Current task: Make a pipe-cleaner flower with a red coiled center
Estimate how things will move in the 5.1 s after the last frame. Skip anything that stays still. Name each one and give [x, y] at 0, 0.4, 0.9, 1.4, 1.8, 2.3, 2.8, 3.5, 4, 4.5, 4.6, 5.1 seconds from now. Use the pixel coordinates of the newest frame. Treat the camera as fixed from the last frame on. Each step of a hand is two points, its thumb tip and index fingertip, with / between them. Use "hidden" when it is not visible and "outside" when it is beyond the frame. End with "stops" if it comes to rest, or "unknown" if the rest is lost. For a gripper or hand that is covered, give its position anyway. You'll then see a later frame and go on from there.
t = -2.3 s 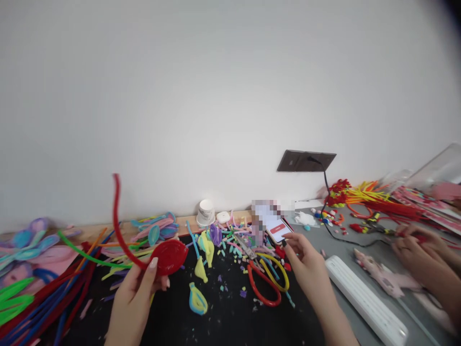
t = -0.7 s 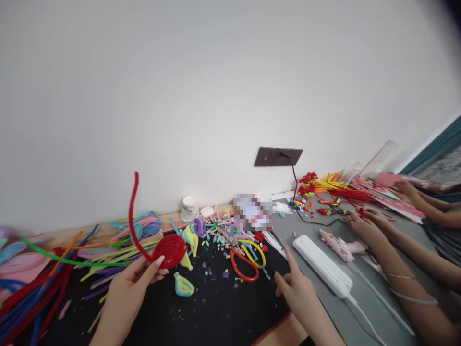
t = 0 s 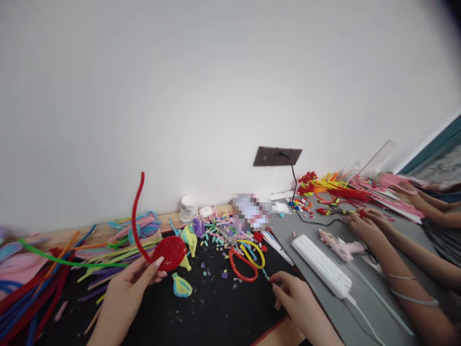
red coiled pipe cleaner: [169, 253] [178, 260] [181, 263] [180, 261] [180, 261] [180, 263] [180, 263] [179, 259] [172, 268] stops
left hand: [163, 261]/[162, 256] [172, 266]/[173, 256] [170, 266]/[169, 250] [171, 265]/[169, 255] [172, 266]/[169, 254] [173, 269]/[174, 258] [175, 268]/[176, 258] [177, 266]/[177, 260] [179, 268]/[177, 260] stops
right hand: [275, 283]/[268, 285] [231, 270]/[225, 268] [194, 257]/[197, 261] [192, 259]/[195, 261] [192, 260]/[195, 263] [193, 262]/[195, 265] [193, 261]/[196, 270] [192, 271]/[189, 269] [194, 266]/[192, 269] [192, 268]/[192, 277] [192, 268]/[193, 277] [190, 271]/[192, 279]

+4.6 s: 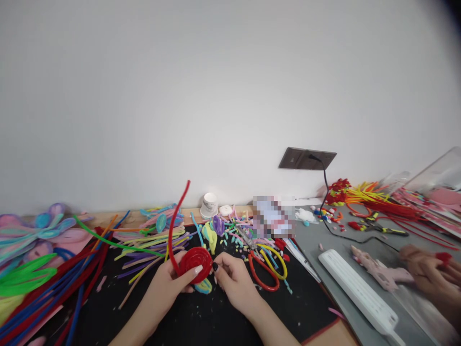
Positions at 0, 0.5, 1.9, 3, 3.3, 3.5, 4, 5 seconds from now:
right hand: [214, 266]/[215, 276] [212, 269]/[214, 278] [209, 266]/[215, 270] [216, 263]/[222, 260] [211, 265]/[215, 268] [210, 265]/[213, 271] [209, 267]/[212, 271] [334, 256]/[329, 249]

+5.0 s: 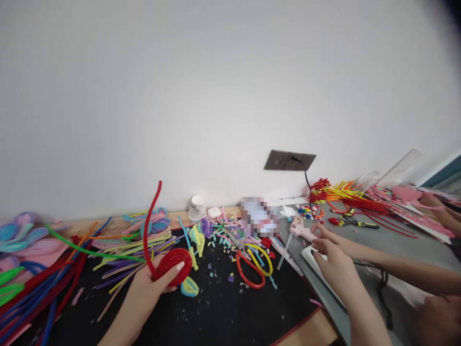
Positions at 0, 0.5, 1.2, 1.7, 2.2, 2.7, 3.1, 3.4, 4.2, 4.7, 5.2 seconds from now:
red coiled pipe cleaner: [174, 266] [175, 266] [178, 264] [184, 263] [186, 265] [185, 266] [185, 265] [185, 266] [184, 264] [183, 262] [182, 260]
pink hot glue gun: [303, 231] [299, 228] [296, 219] [229, 238] [217, 251] [215, 253] [215, 252] [216, 250] [219, 247] [220, 246] hidden
left hand: [182, 263]/[178, 254] [183, 262]/[180, 255] [182, 261]/[176, 256] [181, 263]/[176, 258] [180, 261]/[182, 260] [180, 261]/[181, 265] [179, 261]/[180, 266] [179, 261]/[180, 264] [177, 260]/[177, 264] [175, 259]/[176, 262] [174, 258]/[174, 261]
right hand: [314, 250]/[310, 243] [309, 237]/[309, 232] [291, 229]/[287, 216] [224, 253]/[223, 248] [214, 265]/[215, 265] [211, 267]/[204, 259] [211, 266]/[205, 263] [211, 263]/[207, 262] [213, 260]/[215, 264] [214, 258]/[214, 261] unknown

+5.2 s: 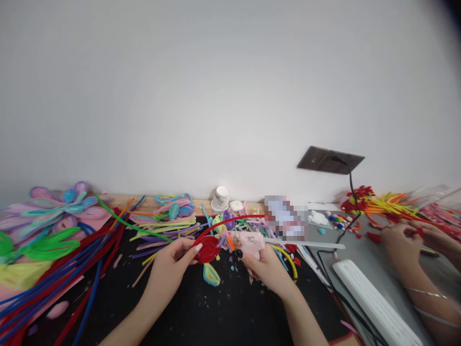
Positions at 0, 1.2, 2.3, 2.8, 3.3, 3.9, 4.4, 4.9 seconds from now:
red coiled pipe cleaner: [207, 249] [206, 246] [203, 242] [202, 241] [200, 239] stops
pink hot glue gun: hidden [249, 241] [249, 242] [249, 242] [248, 244] [246, 246] [243, 247] [243, 249]
left hand: [201, 247]/[200, 249] [199, 242]/[199, 244] [196, 240]/[195, 241] [195, 238]/[193, 238] [193, 237]/[192, 236] stops

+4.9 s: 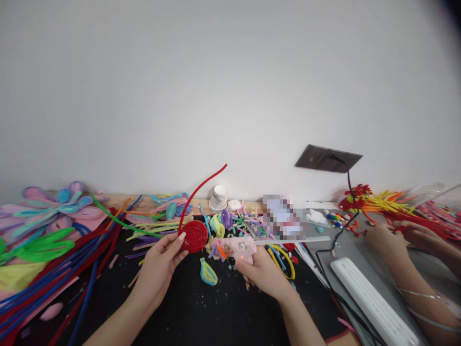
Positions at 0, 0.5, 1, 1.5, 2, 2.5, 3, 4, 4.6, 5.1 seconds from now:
red coiled pipe cleaner: [194, 236] [194, 237] [195, 238] [202, 244] [206, 248] [216, 272] [213, 265] [210, 260] [209, 258] [208, 255]
pink hot glue gun: [240, 248] [243, 245] [245, 242] [260, 230] [239, 240] stops
left hand: [188, 235]/[186, 235] [189, 236]/[187, 235] [191, 235]/[190, 235] [195, 239]/[194, 237] [199, 243]/[197, 238] [210, 261]/[213, 249] [204, 254]/[209, 244] [203, 249]/[206, 244] [202, 247]/[205, 240] [201, 246]/[203, 240]
right hand: [237, 262]/[237, 266] [238, 258]/[241, 263] [239, 254]/[243, 260] [254, 236]/[251, 229] [249, 247]/[252, 224] [257, 236]/[256, 243] [253, 236]/[253, 246] [249, 238]/[250, 249] [246, 239]/[248, 251] [244, 240]/[246, 250]

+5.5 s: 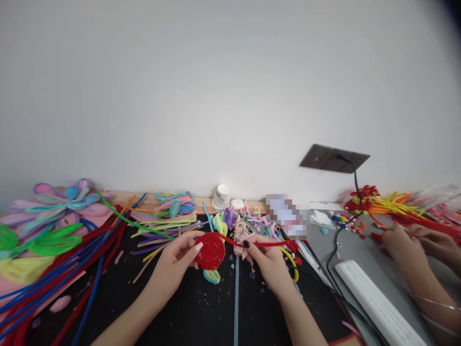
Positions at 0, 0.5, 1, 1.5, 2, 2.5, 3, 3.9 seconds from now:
red coiled pipe cleaner: [210, 252] [209, 249] [208, 247] [207, 247] [205, 245] [204, 243] [202, 242] [205, 247]
left hand: [203, 243]/[204, 235] [201, 241]/[202, 233] [201, 240]/[201, 232] [199, 240]/[200, 232] [199, 239]/[199, 230] [198, 238]/[197, 229] [197, 236]/[196, 228] [205, 244]/[201, 227]
right hand: [245, 241]/[246, 254] [240, 244]/[240, 256] [236, 247]/[233, 253] [236, 248]/[233, 255] [233, 252]/[225, 252] [230, 257]/[221, 249] [227, 260]/[218, 247] [231, 254]/[221, 248]

